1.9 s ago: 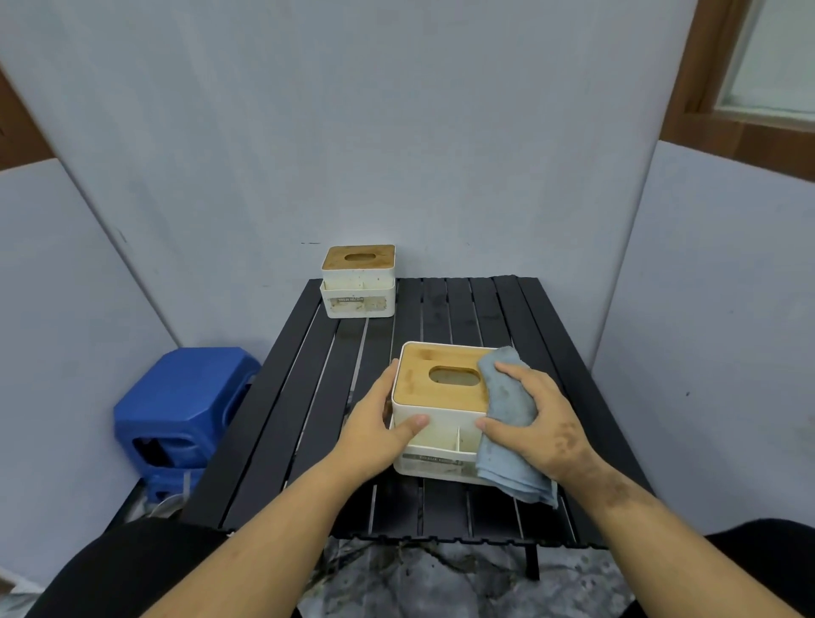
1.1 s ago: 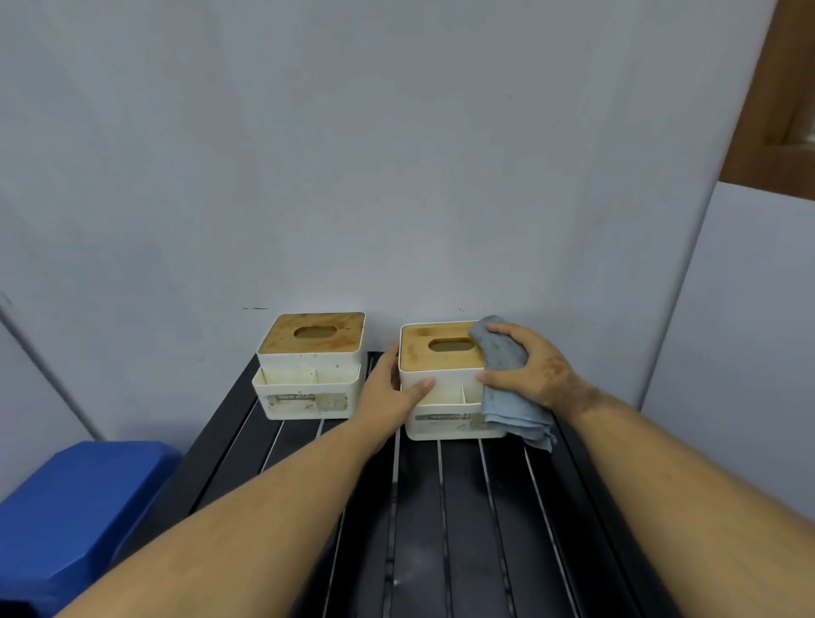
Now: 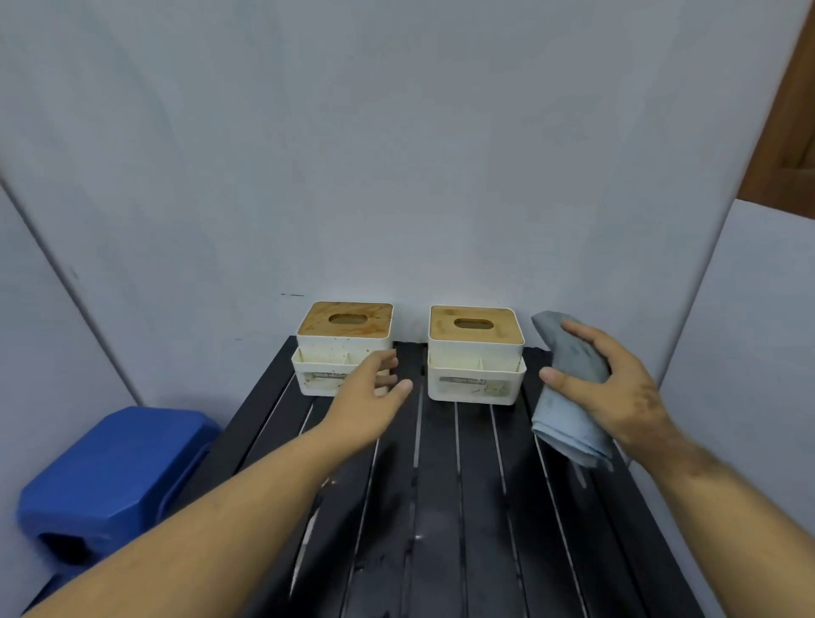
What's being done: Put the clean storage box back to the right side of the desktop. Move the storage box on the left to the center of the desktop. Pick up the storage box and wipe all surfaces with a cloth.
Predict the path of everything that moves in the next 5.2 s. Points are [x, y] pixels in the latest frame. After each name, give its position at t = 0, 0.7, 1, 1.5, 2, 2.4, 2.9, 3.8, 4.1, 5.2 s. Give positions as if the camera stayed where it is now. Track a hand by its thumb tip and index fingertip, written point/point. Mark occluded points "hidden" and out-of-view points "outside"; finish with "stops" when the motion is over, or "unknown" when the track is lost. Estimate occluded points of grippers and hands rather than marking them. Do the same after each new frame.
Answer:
white storage box with wooden lid: [344, 347] [344, 347] [341, 345] [325, 382] [408, 594] outside outside outside outside outside
light blue cloth: [572, 392] [361, 380] [362, 376] [353, 427] outside outside outside outside outside outside
left hand: [405, 380]/[393, 349] [313, 346]/[285, 318] [317, 359]/[317, 332] [296, 396]/[297, 360] outside/[342, 530] outside/[327, 539] outside/[337, 538] outside/[347, 544] outside/[340, 545] outside/[353, 543]
right hand: [542, 377]/[559, 327] [347, 342]/[377, 315] [349, 345]/[382, 315] [331, 395]/[367, 347] outside/[495, 547] outside outside outside outside [362, 590]/[349, 545]

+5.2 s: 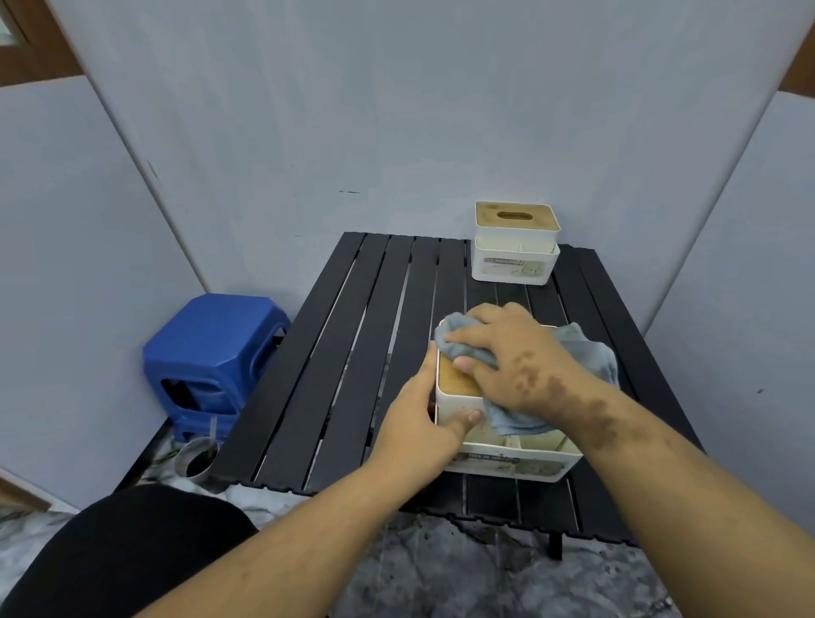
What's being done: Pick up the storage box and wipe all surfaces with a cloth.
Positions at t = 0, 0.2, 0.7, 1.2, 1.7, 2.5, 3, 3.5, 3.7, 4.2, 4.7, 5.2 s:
white storage box with wooden lid: [506, 401] [512, 400] [514, 399] [516, 400] [517, 398] [521, 400] [512, 399] [517, 400] stops
light blue cloth: [525, 376] [522, 352] [559, 349] [548, 354] [605, 383] [595, 381] [578, 400] [610, 423] [619, 384] [505, 328] [615, 425] [637, 438]
left hand: [478, 410]/[442, 337] [477, 408]/[437, 336] [478, 405]/[440, 335] [472, 408]/[441, 340] [479, 405]/[447, 337] [501, 395]/[468, 334] [494, 387]/[465, 334] [497, 393]/[468, 335] [502, 394]/[472, 337] [506, 391]/[472, 339] [503, 392]/[469, 337] [497, 390]/[469, 337]
right hand: [455, 355]/[441, 336] [484, 325]/[478, 306] [520, 322]/[508, 306] [508, 336]/[491, 325] [569, 361]/[546, 343] [557, 369]/[537, 345] [539, 395]/[516, 369] [581, 405]/[547, 379] [578, 345]/[565, 332] [479, 328]/[462, 320] [575, 408]/[550, 386] [612, 423]/[595, 383]

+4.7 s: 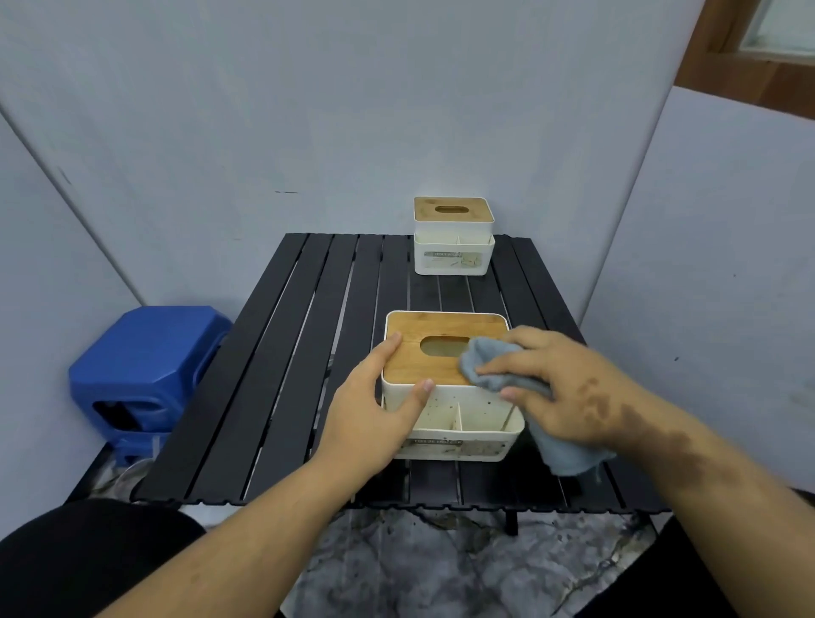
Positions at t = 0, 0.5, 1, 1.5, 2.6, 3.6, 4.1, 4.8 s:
white storage box with wooden lid: [451, 385] [453, 387] [454, 388] [415, 382] [388, 380] [398, 344] [404, 359] [407, 375]
light blue cloth: [535, 401] [557, 411] [554, 444] [510, 438] [493, 378] [497, 399] [464, 369] [479, 364]
left hand: [431, 381]/[400, 330] [427, 379]/[401, 330] [434, 389]/[459, 342] [428, 389]/[431, 344] [368, 406]/[306, 358] [376, 340]/[362, 295] [388, 317]/[384, 279] [393, 338]/[400, 293]
right hand: [499, 390]/[477, 371] [535, 400]/[518, 364] [533, 423]/[526, 382] [486, 409]/[482, 376] [456, 358]/[433, 333] [475, 361]/[468, 327] [447, 338]/[434, 304] [451, 333]/[438, 322]

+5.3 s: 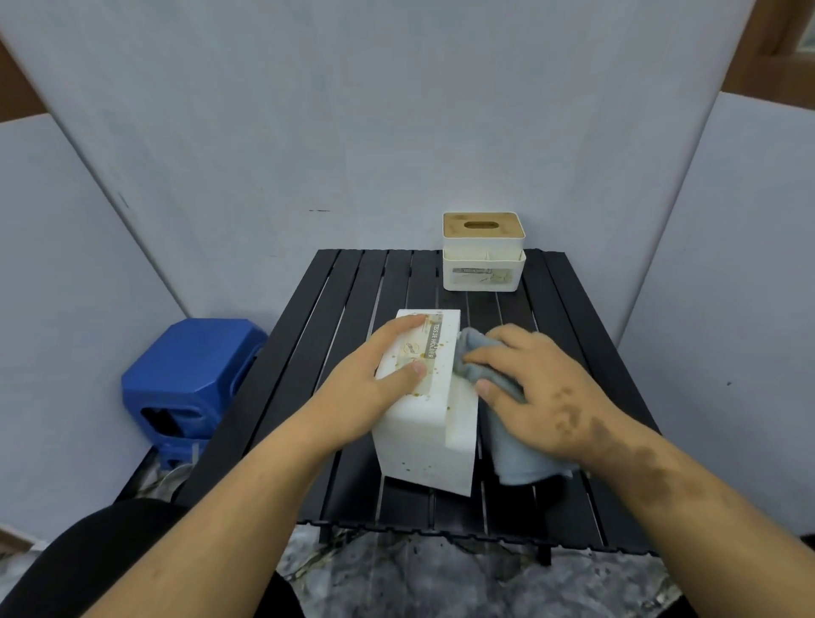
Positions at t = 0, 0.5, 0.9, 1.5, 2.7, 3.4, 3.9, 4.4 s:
white storage box with wooden lid: [429, 399] [427, 402] [429, 401] [430, 400] [441, 396] [440, 397] [439, 397] [450, 400]
light blue cloth: [509, 412] [504, 404] [499, 390] [500, 376] [515, 431] [529, 421] [511, 418] [599, 437]
left hand: [418, 361]/[425, 319] [421, 365]/[427, 320] [422, 366]/[428, 321] [424, 363]/[430, 319] [433, 362]/[439, 319] [431, 362]/[440, 319] [430, 361]/[438, 320] [441, 360]/[446, 317]
right hand: [477, 384]/[461, 362] [473, 377]/[478, 331] [464, 372]/[472, 335] [464, 348]/[469, 319] [479, 418]/[498, 371] [494, 416]/[514, 375] [480, 407]/[494, 369] [565, 432]/[587, 376]

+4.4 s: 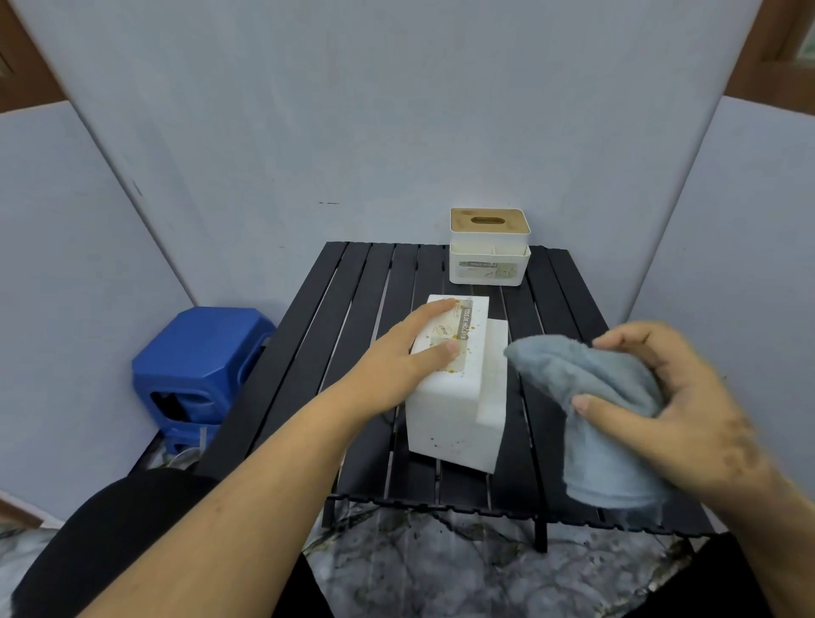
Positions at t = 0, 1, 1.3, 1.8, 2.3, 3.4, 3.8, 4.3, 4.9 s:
white storage box with wooden lid: [458, 381] [457, 379] [458, 376] [460, 381] [471, 382] [456, 379] [465, 384] [465, 383] [475, 376]
light blue cloth: [601, 410] [506, 352] [487, 315] [494, 365] [491, 355] [475, 418] [495, 379] [498, 386] [568, 313]
left hand: [451, 342]/[456, 303] [455, 393]/[432, 307] [455, 394]/[430, 309] [433, 389]/[407, 291] [432, 349]/[458, 301] [438, 345]/[466, 299] [443, 345]/[462, 299] [444, 347]/[464, 301] [473, 388]/[444, 315]
right hand: [569, 407]/[591, 354] [455, 308]/[450, 297] [435, 279]/[427, 281] [460, 326]/[444, 299] [473, 339]/[452, 309] [468, 446]/[455, 391] [452, 324]/[443, 303] [452, 331]/[446, 321] [537, 262]/[523, 234]

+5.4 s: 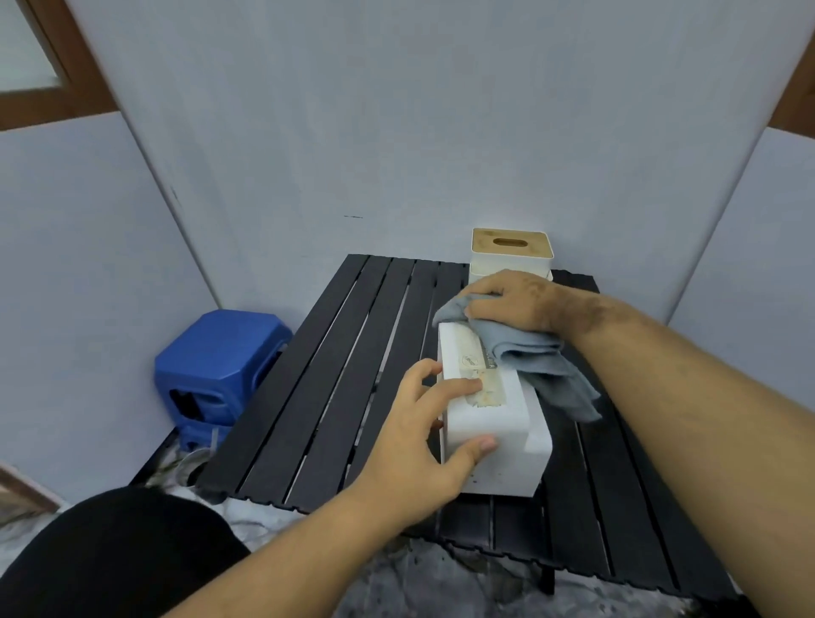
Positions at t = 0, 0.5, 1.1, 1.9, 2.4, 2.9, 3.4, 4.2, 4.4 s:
white storage box with wooden lid: [494, 406] [495, 408] [480, 397] [477, 400] [475, 408] [464, 377] [449, 369] [463, 373] [468, 369]
light blue cloth: [522, 350] [559, 375] [539, 454] [514, 482] [534, 456] [525, 399] [467, 366] [471, 337] [494, 323]
left hand: [492, 437]/[480, 384] [489, 435]/[478, 382] [487, 421]/[468, 364] [475, 419]/[464, 363] [470, 363]/[455, 320] [436, 437]/[432, 297] [442, 401]/[427, 290] [443, 372]/[427, 300] [446, 366]/[431, 303]
right hand: [465, 308]/[449, 316] [541, 309]/[536, 320] [514, 406]/[516, 369] [504, 478]/[513, 420] [513, 426]/[534, 363] [491, 356]/[495, 309] [449, 365]/[431, 342] [448, 329]/[430, 323] [469, 308]/[453, 292]

